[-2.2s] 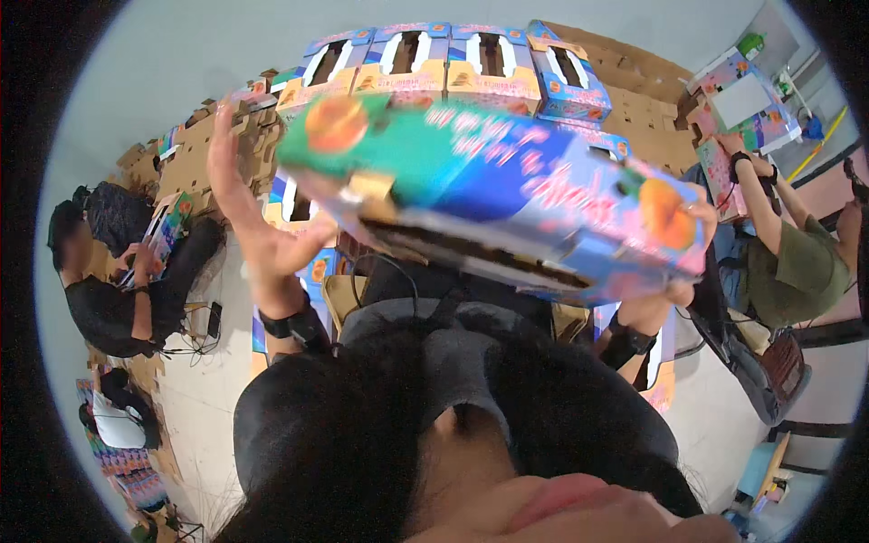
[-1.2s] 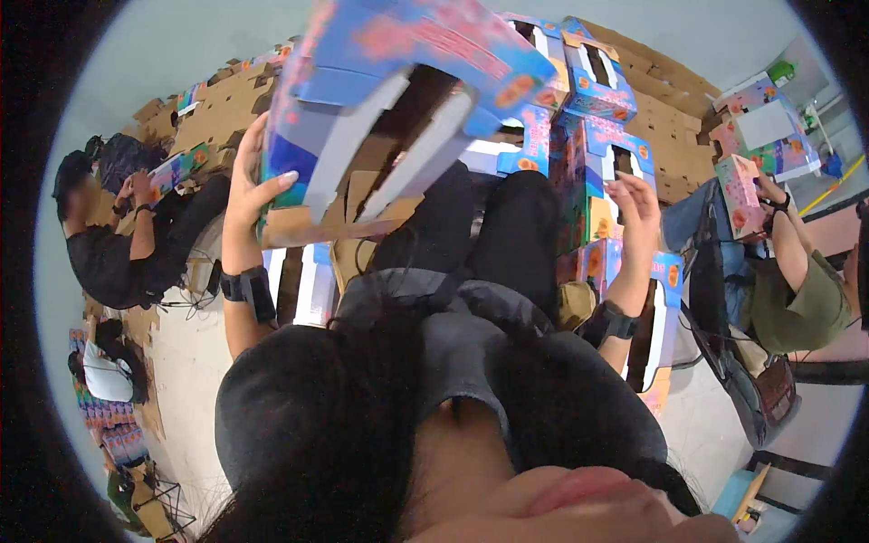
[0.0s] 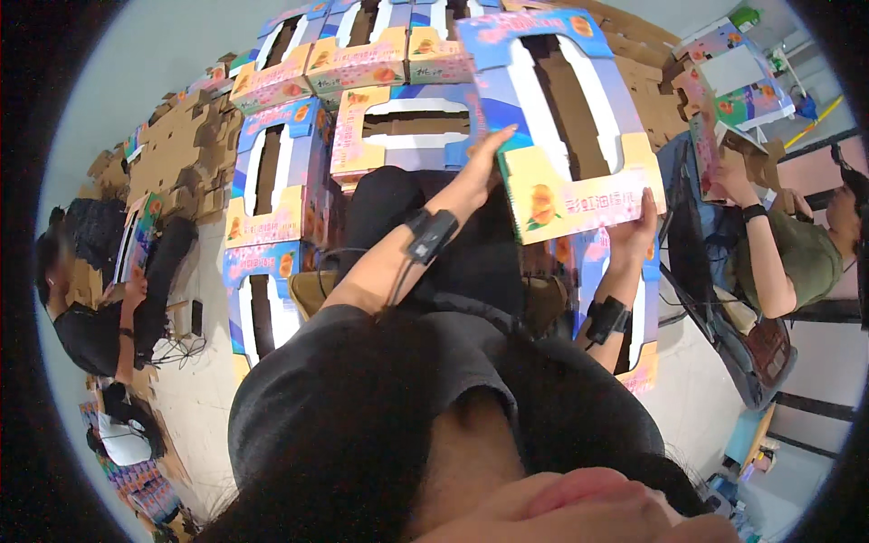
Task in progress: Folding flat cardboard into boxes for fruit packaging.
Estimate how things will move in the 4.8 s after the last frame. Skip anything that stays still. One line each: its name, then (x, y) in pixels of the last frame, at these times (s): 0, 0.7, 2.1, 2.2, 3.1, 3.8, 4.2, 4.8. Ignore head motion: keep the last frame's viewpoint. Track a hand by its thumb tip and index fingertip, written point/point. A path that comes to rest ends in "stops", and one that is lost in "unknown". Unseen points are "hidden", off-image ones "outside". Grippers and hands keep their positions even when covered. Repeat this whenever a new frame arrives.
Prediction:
colorful peach box: (563, 122) (595, 137) stops
left hand: (509, 129)/(517, 135) (586, 203)/(587, 195) (480, 179)/(472, 145) (455, 172)/(450, 143) (284, 279)/(269, 285) (295, 274)/(277, 283) (272, 277)/(262, 286) (326, 184)/(320, 172)
right hand: (650, 194)/(634, 178) (664, 181)/(650, 174) (518, 183)/(524, 176) (506, 184)/(516, 180) (426, 181)/(432, 176) (429, 189)/(431, 182) (474, 182)/(475, 175) (640, 289)/(657, 275)

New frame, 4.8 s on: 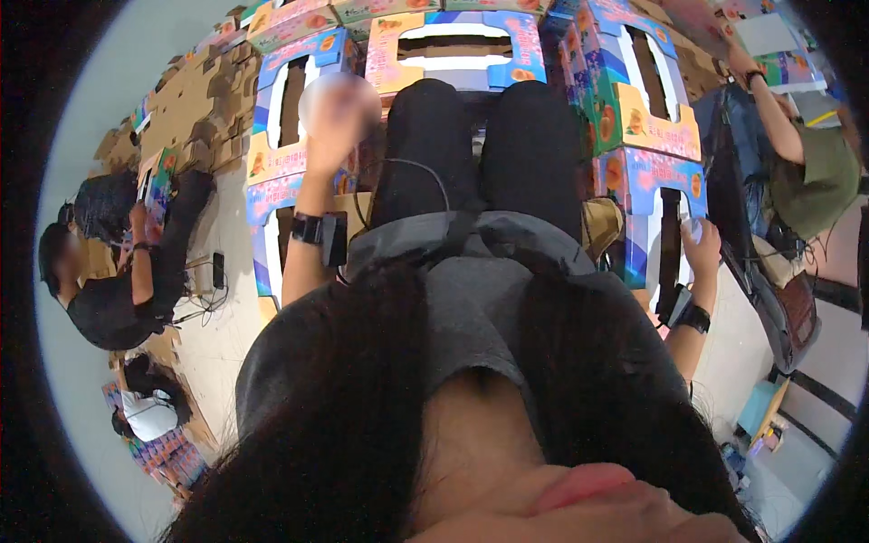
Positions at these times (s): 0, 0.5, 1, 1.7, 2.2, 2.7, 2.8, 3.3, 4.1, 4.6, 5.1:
left hand: (362, 100)/(355, 90) (458, 133)/(460, 108) (459, 132)/(459, 118) (360, 111)/(351, 100) (402, 78)/(372, 61) (403, 91)/(351, 84) (395, 87)/(348, 90) (382, 90)/(387, 100) (376, 91)/(375, 105) stops
right hand: (684, 229)/(701, 216) (670, 272)/(706, 253) (670, 266)/(706, 252) (529, 56)/(532, 34) (517, 90)/(539, 76) (513, 88)/(558, 89) (519, 87)/(546, 91) (531, 83)/(528, 92) (532, 80)/(527, 89) (530, 78)/(522, 89) (529, 77)/(528, 79)

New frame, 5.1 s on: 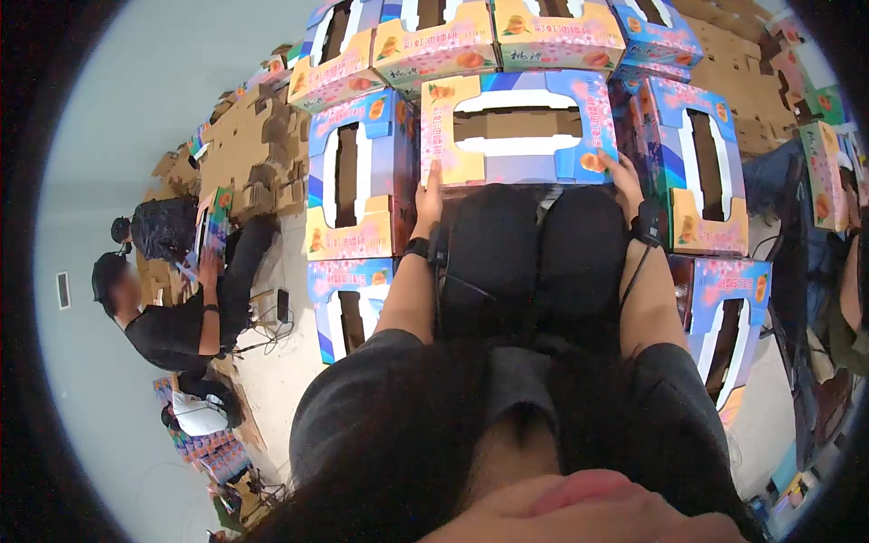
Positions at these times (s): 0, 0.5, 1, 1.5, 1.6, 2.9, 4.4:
colorful peach box: (516, 129) (521, 131) (520, 128) (522, 126) (522, 127) (463, 100) (527, 135)
left hand: (435, 164)/(439, 168) (439, 164)/(445, 171) (442, 164)/(454, 163) (446, 163)/(455, 166) (445, 163)/(455, 165) (350, 218)/(356, 189) (287, 315)/(258, 234)
right hand: (602, 151)/(600, 149) (607, 153)/(612, 157) (612, 152)/(609, 162) (611, 152)/(609, 161) (611, 151)/(608, 158) (654, 159)/(646, 124) (758, 184)/(737, 154)

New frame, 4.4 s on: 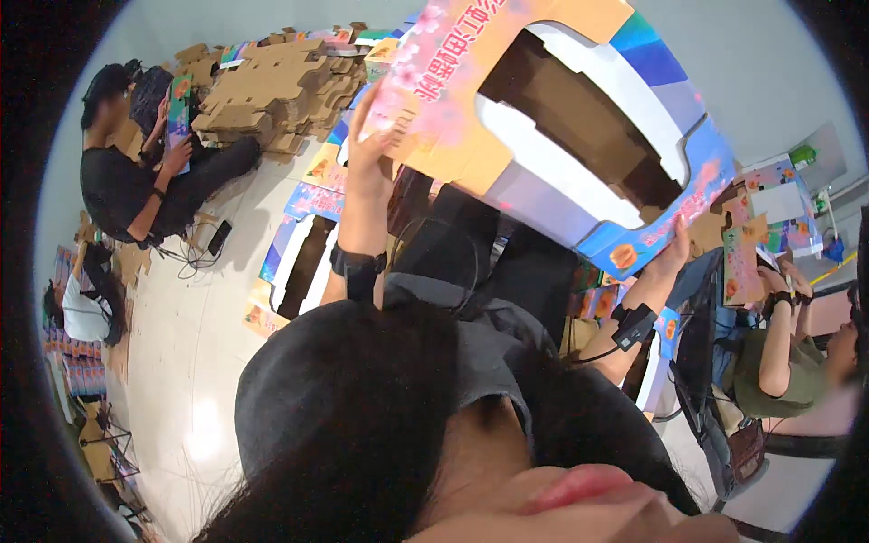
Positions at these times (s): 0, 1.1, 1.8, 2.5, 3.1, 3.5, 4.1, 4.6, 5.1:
colorful peach box: (563, 129) (524, 157) (616, 170) (640, 196) (636, 195) (623, 191) (621, 187) (618, 189) (617, 181)
colorful peach box: (178, 119) (178, 119) (178, 119) (330, 145) (324, 147) (317, 153) (349, 132) (370, 123) (373, 121)
left hand: (383, 131)/(382, 85) (378, 102)/(390, 85) (422, 121)/(402, 102) (397, 181)/(348, 153) (396, 138)/(342, 126) (367, 151)/(336, 136) (383, 156)/(366, 131) (396, 157)/(384, 129) (400, 144)/(368, 109)
right hand: (677, 219)/(666, 203) (619, 239)/(614, 228) (608, 269)/(615, 245) (617, 274)/(615, 257) (613, 284)/(616, 262) (612, 291)/(615, 281) (616, 280)/(615, 263) (616, 282)/(614, 265) (615, 273)/(613, 256)

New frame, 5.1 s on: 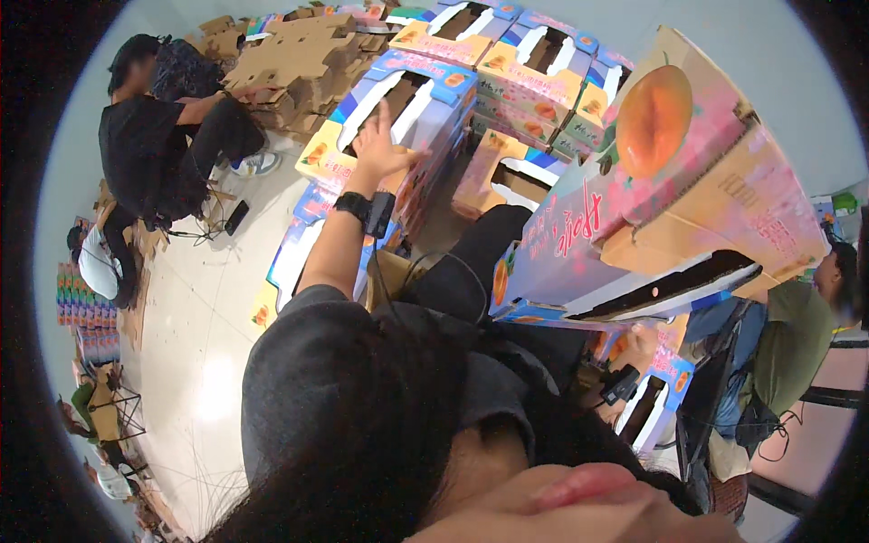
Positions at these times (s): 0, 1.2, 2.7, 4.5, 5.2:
colorful peach box: (659, 217) (566, 132) (619, 151) (542, 179) (537, 184)
left hand: (420, 146)/(385, 105) (487, 154)/(505, 145) (467, 122)/(475, 116) (471, 189)/(454, 191) (477, 187)/(445, 184)
right hand: (637, 322)/(639, 299) (672, 304)/(639, 249) (677, 279)/(670, 253) (600, 239)/(587, 237) (595, 245)/(599, 247)

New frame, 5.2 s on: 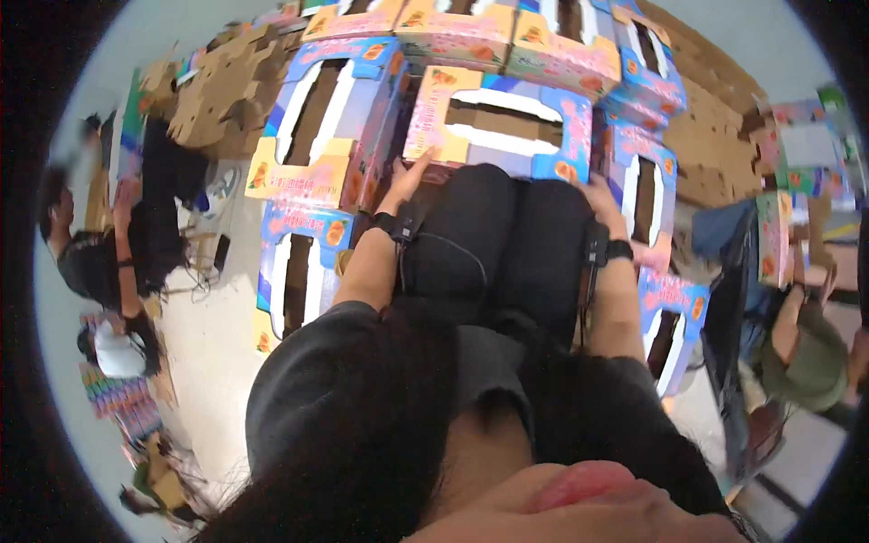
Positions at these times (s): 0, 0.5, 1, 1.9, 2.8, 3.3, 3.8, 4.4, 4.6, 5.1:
colorful peach box: (668, 333) (668, 333) (643, 351) (670, 338) (669, 188) (661, 191) (660, 196) (657, 194) (663, 199) (663, 199)
left hand: (439, 148)/(409, 153) (455, 133)/(426, 115) (627, 233)/(626, 189) (641, 281)/(636, 224) (645, 273)/(622, 214) (632, 276)/(608, 221) (626, 274)/(599, 227) (631, 279)/(608, 224) (620, 292)/(607, 265) (608, 290)/(601, 252)
right hand: (579, 179)/(585, 180) (695, 288)/(709, 272) (647, 414)/(648, 418) (684, 423)/(681, 407) (699, 253)/(690, 248) (697, 252)/(685, 256) (676, 259)/(674, 285) (675, 257)/(673, 274) (689, 267)/(694, 282) (636, 387)/(652, 400)

